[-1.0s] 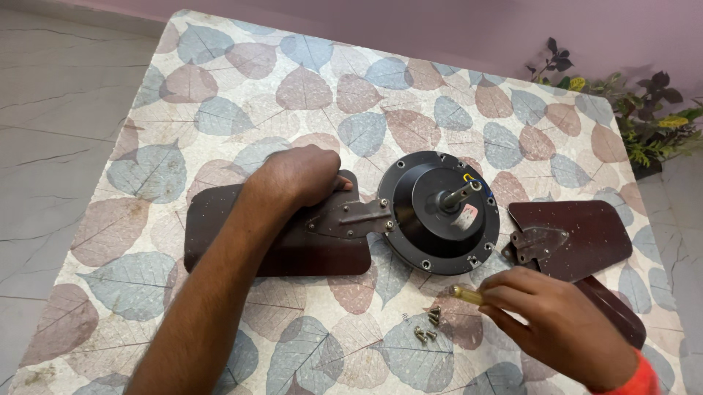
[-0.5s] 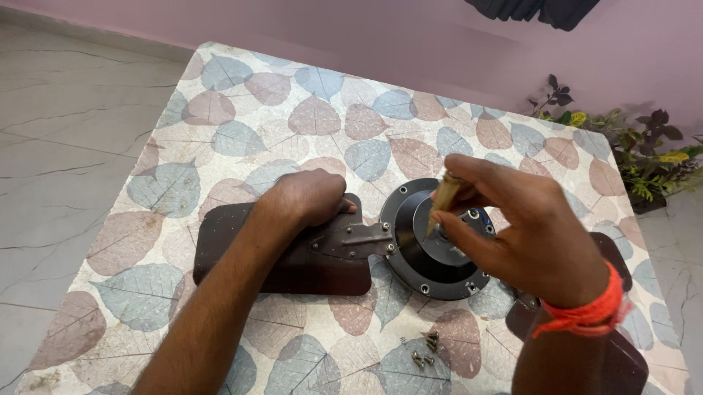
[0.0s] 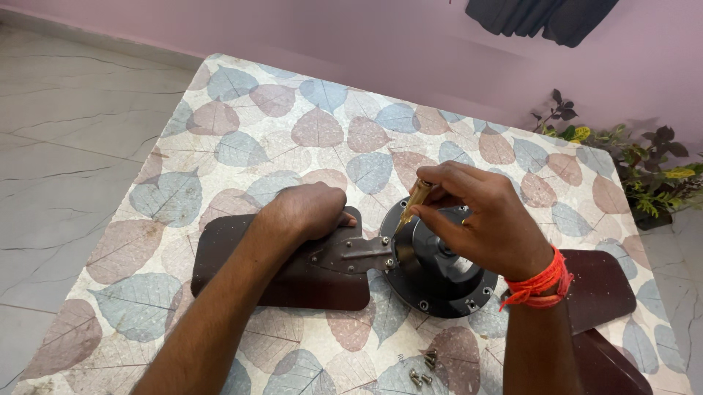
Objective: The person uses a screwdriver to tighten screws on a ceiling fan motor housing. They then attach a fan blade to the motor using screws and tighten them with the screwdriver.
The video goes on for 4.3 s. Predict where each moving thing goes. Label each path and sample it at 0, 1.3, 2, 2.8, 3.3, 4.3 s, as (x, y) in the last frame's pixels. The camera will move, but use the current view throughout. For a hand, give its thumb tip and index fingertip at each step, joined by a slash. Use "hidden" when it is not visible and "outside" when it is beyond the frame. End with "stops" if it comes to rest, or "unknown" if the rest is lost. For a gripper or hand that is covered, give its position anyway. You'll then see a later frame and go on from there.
screwdriver with translucent yellow handle: (412, 205) (400, 213) (402, 219) stops
right hand: (415, 212)/(413, 176) (414, 199)/(409, 185) (409, 213)/(410, 197) (410, 210)/(411, 190) (409, 211)/(417, 199) (409, 220)/(407, 204)

